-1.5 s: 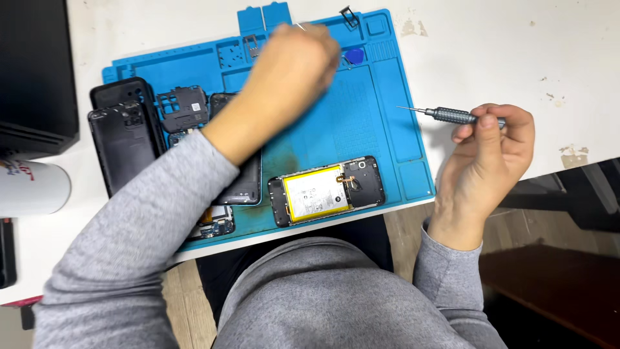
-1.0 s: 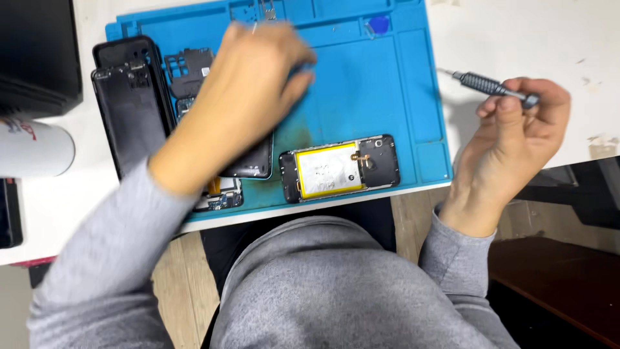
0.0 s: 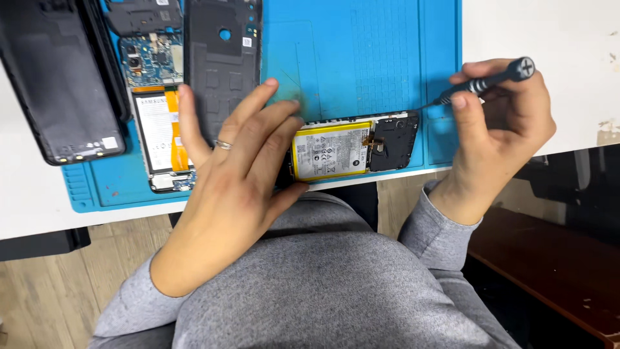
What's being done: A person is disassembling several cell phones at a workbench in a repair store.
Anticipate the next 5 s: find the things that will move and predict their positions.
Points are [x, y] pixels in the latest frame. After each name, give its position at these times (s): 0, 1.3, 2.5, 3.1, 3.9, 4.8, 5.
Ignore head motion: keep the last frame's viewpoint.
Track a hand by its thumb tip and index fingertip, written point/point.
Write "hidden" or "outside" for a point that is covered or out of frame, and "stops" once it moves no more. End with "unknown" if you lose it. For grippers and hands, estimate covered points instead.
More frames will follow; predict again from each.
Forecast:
gray precision screwdriver: [475, 86] [479, 82] [491, 88] [505, 83] [392, 147] [385, 149] [373, 160]
opened phone with yellow-edged battery: [344, 149] [342, 148] [354, 128] stops
black phone back cover with round fingerprint hole: [223, 68] [223, 68] [223, 68] [221, 62] [217, 66] [237, 66] [236, 67]
left hand: [307, 179]/[298, 124] [302, 174]/[292, 120] [319, 166]/[309, 107] [294, 180]/[272, 111] [300, 171]/[261, 92] [284, 164]/[291, 94] [295, 166]/[292, 107]
right hand: [460, 85]/[478, 78] [469, 78]/[480, 71] [493, 80]/[511, 80] [527, 72]/[528, 62] [385, 160]/[406, 135] [378, 158]/[396, 139] [365, 169]/[382, 148]

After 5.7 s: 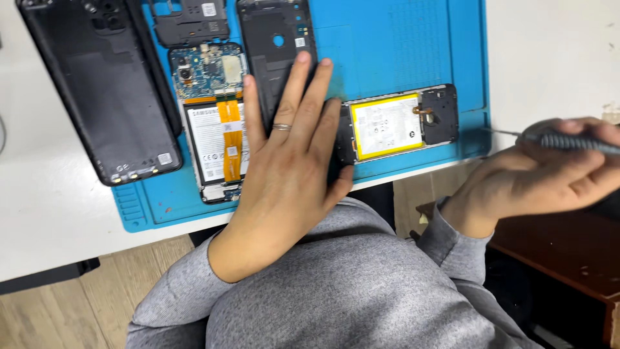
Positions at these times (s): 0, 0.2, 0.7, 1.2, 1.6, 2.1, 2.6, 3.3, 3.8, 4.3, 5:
gray precision screwdriver: [564, 142] [565, 127] [552, 126] [550, 126] [445, 141] [432, 143] [427, 144] [417, 157] [414, 145] [420, 149] [424, 142]
opened phone with yellow-edged battery: [395, 124] [395, 124] [401, 122] [418, 118] [410, 118] stops
left hand: [348, 164]/[334, 105] [369, 167]/[354, 87] [400, 151]/[442, 78] [399, 166]/[429, 73] [368, 164]/[351, 100] [368, 159]/[343, 99] [369, 162]/[341, 104] [367, 164]/[342, 102] stops
right hand: [594, 150]/[610, 135] [587, 128]/[587, 117] [570, 128]/[571, 115] [566, 130]/[561, 116] [440, 149]/[441, 128] [426, 149]/[434, 130] [427, 147]/[409, 133] [415, 155]/[401, 150] [411, 143]/[442, 146] [391, 141]/[435, 139] [411, 139]/[429, 123]

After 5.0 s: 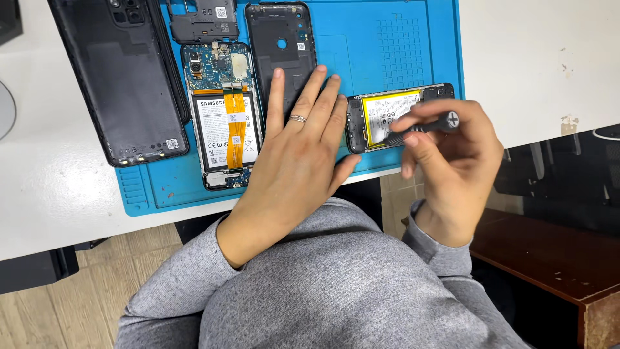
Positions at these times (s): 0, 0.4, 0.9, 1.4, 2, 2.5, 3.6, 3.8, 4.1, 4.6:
gray precision screwdriver: [417, 131] [423, 142] [421, 134] [421, 137] [422, 133] [451, 130] [532, 112] [531, 113] [526, 109] [432, 130]
left hand: [366, 156]/[345, 99] [364, 157]/[343, 98] [363, 156]/[342, 99] [365, 156]/[343, 97] [362, 156]/[354, 104] [372, 139]/[365, 143] [387, 140]/[379, 131] [384, 138]/[372, 138] [355, 132]/[362, 128] [358, 149]/[350, 125]
right hand: [405, 128]/[420, 114] [398, 126]/[426, 125] [404, 122]/[420, 114] [405, 127]/[406, 131] [406, 129]/[411, 121] [446, 120]/[453, 119] [551, 108]/[545, 103] [549, 107]/[544, 101] [534, 105]/[540, 96] [417, 136]/[430, 121]

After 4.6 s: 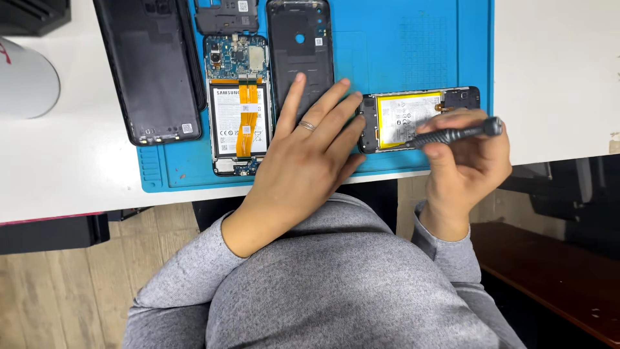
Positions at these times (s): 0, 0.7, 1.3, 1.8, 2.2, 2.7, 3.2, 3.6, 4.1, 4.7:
gray precision screwdriver: [446, 136] [435, 130] [433, 136] [431, 134] [424, 138] [428, 145] [479, 152] [500, 136] [520, 120] [517, 119]
left hand: [366, 150]/[359, 125] [365, 151]/[356, 123] [363, 152]/[358, 124] [364, 154]/[358, 123] [364, 158]/[360, 127] [379, 148]/[381, 139] [388, 145]/[378, 156] [400, 157]/[377, 160] [399, 160]/[392, 138] [374, 132]/[378, 117]
right hand: [428, 140]/[445, 127] [420, 132]/[439, 120] [420, 121]/[410, 133] [416, 121]/[421, 135] [420, 138]/[416, 131] [433, 148]/[431, 139] [488, 152]/[490, 144] [518, 136]/[520, 129] [539, 122]/[534, 117] [538, 122]/[533, 116]

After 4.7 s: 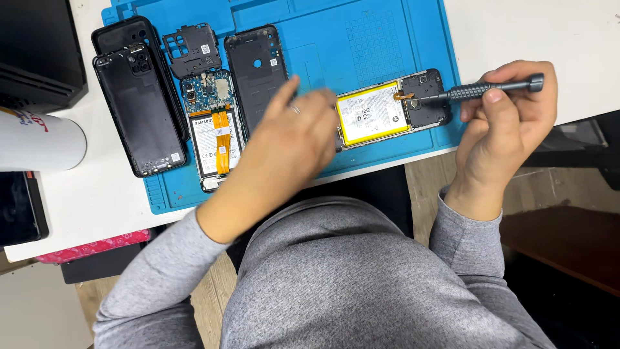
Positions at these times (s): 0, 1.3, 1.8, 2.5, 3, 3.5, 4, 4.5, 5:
gray precision screwdriver: [475, 90] [474, 92] [474, 93] [466, 86] [369, 118] [364, 118] [353, 130] [349, 118] [338, 137]
left hand: [333, 130]/[334, 116] outside unknown
right hand: [492, 89]/[493, 84] [489, 92]/[493, 87] [488, 93]/[495, 88] [468, 87]/[478, 78] [363, 122]/[375, 111] [359, 120]/[374, 112] [346, 132]/[350, 123] [333, 117]/[359, 112] [325, 132]/[328, 137]

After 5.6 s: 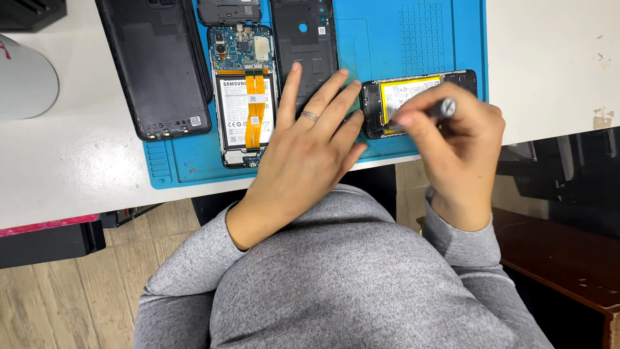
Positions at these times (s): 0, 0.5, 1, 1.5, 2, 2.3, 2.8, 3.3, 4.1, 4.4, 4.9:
gray precision screwdriver: [420, 115] [417, 115] [410, 115] [409, 111] [414, 108] [415, 116] [425, 117] [423, 108] [427, 124] [423, 114] [420, 130]
left hand: [366, 141]/[357, 118] [368, 142]/[360, 118] [387, 140]/[387, 115] [396, 135]/[393, 110] [400, 133]/[401, 108] [405, 133]/[392, 120] [361, 146]/[366, 88] [362, 146]/[364, 98] [367, 140]/[345, 89] [365, 140]/[345, 91] [364, 145]/[343, 93]
right hand: [397, 108]/[402, 113] [400, 110]/[400, 108] [407, 114]/[413, 101] [408, 112]/[407, 105] [401, 112]/[429, 98] [401, 115]/[418, 104] [405, 111]/[406, 115] [417, 105]/[426, 102] [418, 112]/[409, 115] [404, 108]/[426, 105] [398, 113]/[399, 125]

